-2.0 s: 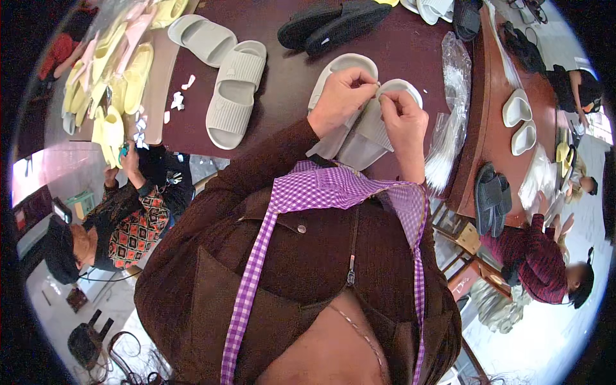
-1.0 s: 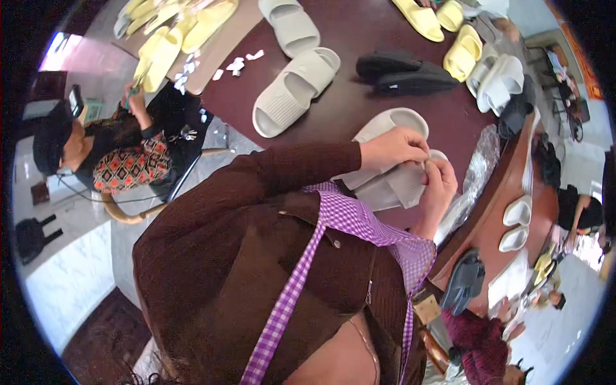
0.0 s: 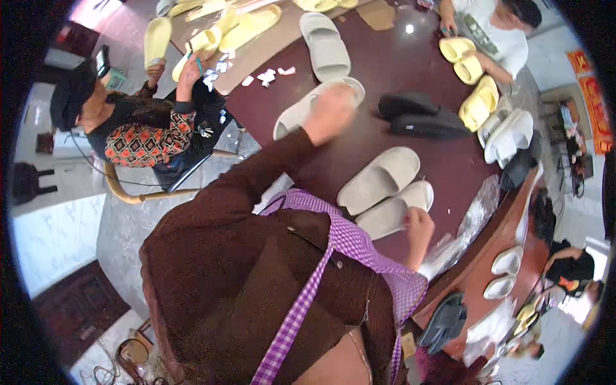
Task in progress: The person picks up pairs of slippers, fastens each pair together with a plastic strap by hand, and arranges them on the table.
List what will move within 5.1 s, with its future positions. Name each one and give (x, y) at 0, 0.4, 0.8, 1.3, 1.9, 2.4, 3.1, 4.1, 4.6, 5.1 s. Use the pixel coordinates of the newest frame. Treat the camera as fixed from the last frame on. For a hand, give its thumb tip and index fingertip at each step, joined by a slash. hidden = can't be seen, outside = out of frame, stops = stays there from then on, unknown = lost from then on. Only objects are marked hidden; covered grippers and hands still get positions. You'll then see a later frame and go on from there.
grey slipper: (379, 179) (281, 151) (355, 108) (472, 56) (472, 56) (472, 56) (472, 56) (472, 56) hidden hidden
grey slipper: (395, 209) (319, 145) (384, 102) (406, 88) (406, 88) (406, 88) hidden hidden hidden hidden
grey slipper: (339, 94) (205, 144) (185, 172) (204, 159) (319, 95) (279, 80) (297, 72) (344, 76) stops
grey slipper: (294, 120) (213, 177) (200, 201) (241, 164) (357, 121) (378, 100) (384, 102) stops
thin plastic strap: hidden hidden hidden hidden hidden hidden (416, 89) (388, 124) (411, 198) (424, 264)
left hand: (353, 108)/(355, 95) (193, 157)/(196, 157) (173, 189)/(178, 185) (211, 174)/(215, 165) (282, 86)/(293, 86) (246, 51)/(254, 49) (298, 93)/(298, 84) (381, 127)/(386, 124) (424, 229)/(421, 234) (386, 272)/(380, 271)
right hand: (413, 210)/(413, 208) (302, 147)/(310, 147) (378, 105)/(383, 103) (277, 165)/(272, 160) (385, 135)/(380, 131) (417, 78)/(412, 69) (409, 96)/(417, 100) (390, 129)/(388, 130) (446, 237)/(457, 233) (401, 265)/(397, 259)

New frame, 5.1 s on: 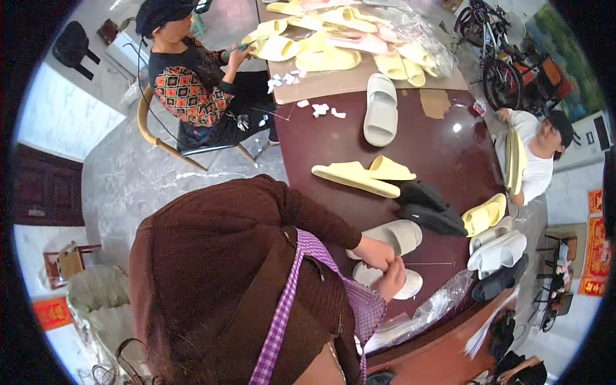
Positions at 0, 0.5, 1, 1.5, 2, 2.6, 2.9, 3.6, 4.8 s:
grey slipper: (393, 238) (393, 238) (393, 238) (393, 238) (393, 238) (393, 238) (393, 238) (339, 85) (339, 77)
grey slipper: (389, 281) (389, 281) (389, 281) (389, 281) (389, 281) (389, 281) (389, 281) (389, 281) (367, 109)
thin plastic strap: (424, 264) (361, 102) (357, 136) (365, 115) (382, 114) (414, 95) (410, 88) (399, 67) (374, 58)
left hand: (385, 272)/(380, 271) (363, 150)/(363, 147) (335, 128)/(338, 126) (344, 115)/(341, 116) (350, 116)/(347, 116) (361, 131)/(360, 129) (350, 120)/(349, 119) (337, 95)/(339, 90) (368, 68)/(369, 58)
right hand: (400, 265)/(396, 259) (431, 159)/(423, 155) (373, 132)/(367, 134) (382, 111)/(377, 114) (403, 115)/(397, 122) (413, 99)/(414, 99) (409, 95)/(412, 95) (399, 76)/(399, 75) (383, 63)/(381, 60)

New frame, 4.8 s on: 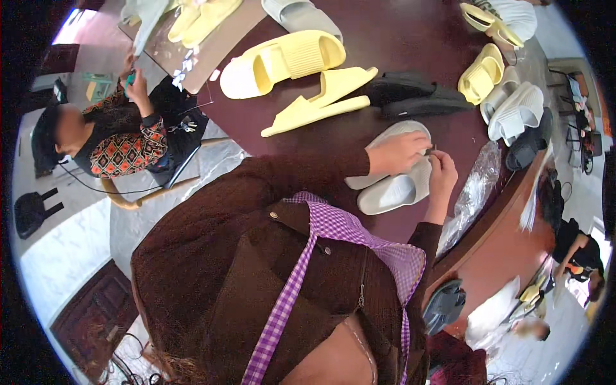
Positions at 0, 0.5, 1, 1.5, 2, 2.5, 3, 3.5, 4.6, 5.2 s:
grey slipper: (390, 149) (373, 172) (373, 172) (373, 172) (373, 172) (373, 172) (381, 178) (390, 218) (505, 381) hidden
grey slipper: (397, 189) (390, 203) (390, 203) (390, 203) (390, 203) (390, 203) (402, 209) (420, 232) (506, 384) hidden
pair of black slippers: (444, 306) (444, 306) (444, 306) (444, 306) (444, 306) (444, 306) (444, 306) (444, 306) (455, 292) (499, 267)
thin plastic strap: (430, 150) (438, 161) (434, 177) (427, 177) (422, 174) (439, 189) hidden hidden hidden hidden
left hand: (419, 160)/(426, 150) (426, 163)/(427, 162) (432, 174)/(432, 176) (425, 173)/(425, 177) (418, 169)/(417, 173) (412, 166)/(419, 159) (362, 161)/(368, 149) (350, 178)/(357, 165) outside/(546, 329) unknown
right hand: (435, 157)/(435, 153) (444, 172)/(446, 164) (432, 185)/(433, 180) (428, 185)/(429, 181) (422, 184)/(424, 178) (439, 197)/(443, 194) (383, 193)/(400, 200) (406, 193)/(410, 194) (454, 296)/(464, 298) (506, 265)/(518, 268)

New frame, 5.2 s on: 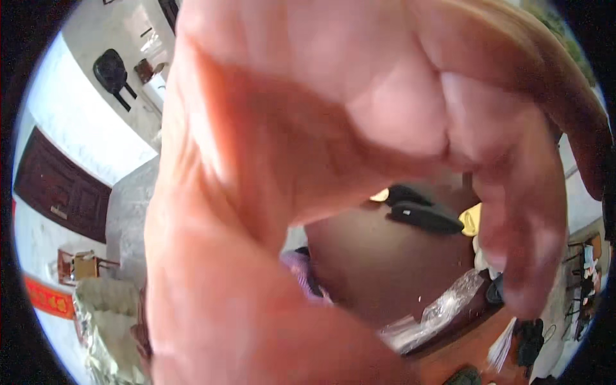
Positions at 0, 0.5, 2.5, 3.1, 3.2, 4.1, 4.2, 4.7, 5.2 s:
yellow slipper: (352, 179) (352, 179) (352, 179) (347, 198) (344, 202) (333, 205) (329, 199) (338, 194) (357, 241)
yellow slipper: (381, 173) (381, 173) (381, 173) (371, 185) (373, 194) (370, 201) (369, 203) (387, 296) (381, 263)
left hand: (275, 156)/(322, 18) (272, 111)/(301, 53) (290, 101)/(314, 85) (321, 203)/(338, 195) (316, 200)/(333, 197) (308, 202)/(309, 204) (305, 190)/(307, 191) (338, 157)/(344, 156) (370, 219)/(383, 210)
right hand: outside (462, 325)/(468, 321) (389, 206)/(386, 199) (394, 208)/(399, 213) (394, 205)/(396, 210) (390, 199)/(385, 203) (388, 207)/(382, 210) (400, 324)/(403, 320) (410, 288)/(416, 287)

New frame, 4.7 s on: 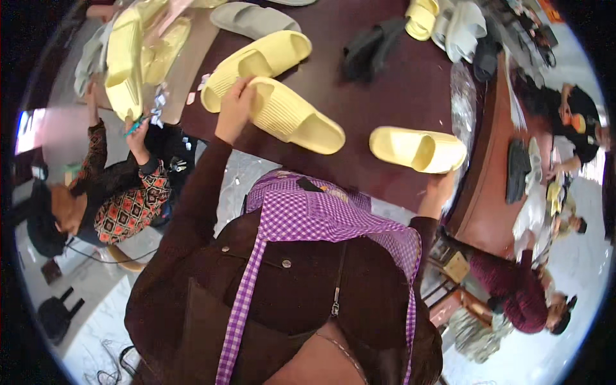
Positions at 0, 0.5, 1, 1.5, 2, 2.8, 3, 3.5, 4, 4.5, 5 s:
yellow slipper: (294, 116) (356, 135) (351, 132) stops
yellow slipper: (418, 149) (389, 130) stops
thin plastic strap: hidden hidden hidden hidden (445, 187) (412, 180) (413, 172) (390, 128) (390, 127) (401, 118) (425, 128)
left hand: (252, 85)/(255, 77) (350, 105)/(355, 87) (311, 132)/(308, 117) (320, 138)/(320, 123) (329, 137)/(329, 125) (398, 168)/(407, 163) (407, 170)/(412, 168) (387, 131)/(389, 129) (253, 71)/(249, 61) (173, 74)/(167, 66) (161, 34)/(146, 39)
right hand: (451, 164)/(448, 157) (438, 131)/(438, 125) (440, 192)/(440, 191) (439, 184)/(439, 185) (444, 187)/(443, 188) (414, 184)/(411, 186) (413, 180)/(409, 180) (396, 130)/(389, 126) (393, 128)/(387, 128) (405, 120)/(399, 122) (418, 144)/(413, 146)

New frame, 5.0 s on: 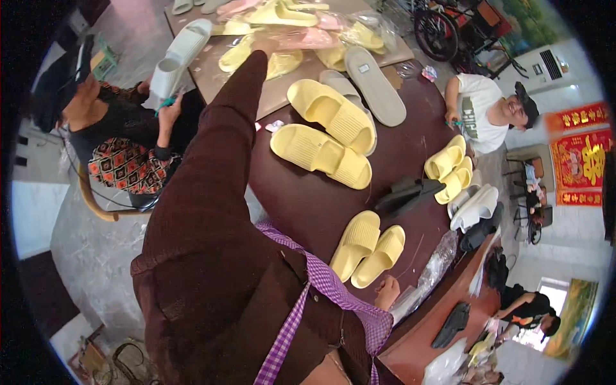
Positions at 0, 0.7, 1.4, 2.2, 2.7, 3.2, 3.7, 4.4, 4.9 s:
thin plastic strap: (402, 269) (391, 266) (396, 261) (335, 293) (339, 294) (341, 288) (348, 274) (395, 259) (396, 239)
left hand: (282, 44)/(269, 34) (280, 43)/(279, 45) (322, 213)/(327, 203) (325, 298)/(325, 293) (324, 294)/(330, 290) (326, 282)/(329, 278) (325, 279)/(326, 275) (352, 256)/(357, 251) (350, 257)/(353, 253)
right hand: (390, 278)/(386, 277) (383, 272)/(379, 270) (398, 264)/(394, 259) (351, 289)/(345, 284) (346, 294)/(340, 292) (350, 289)/(345, 290) (363, 273)/(357, 274) (401, 258)/(396, 260) (394, 234)/(398, 243)

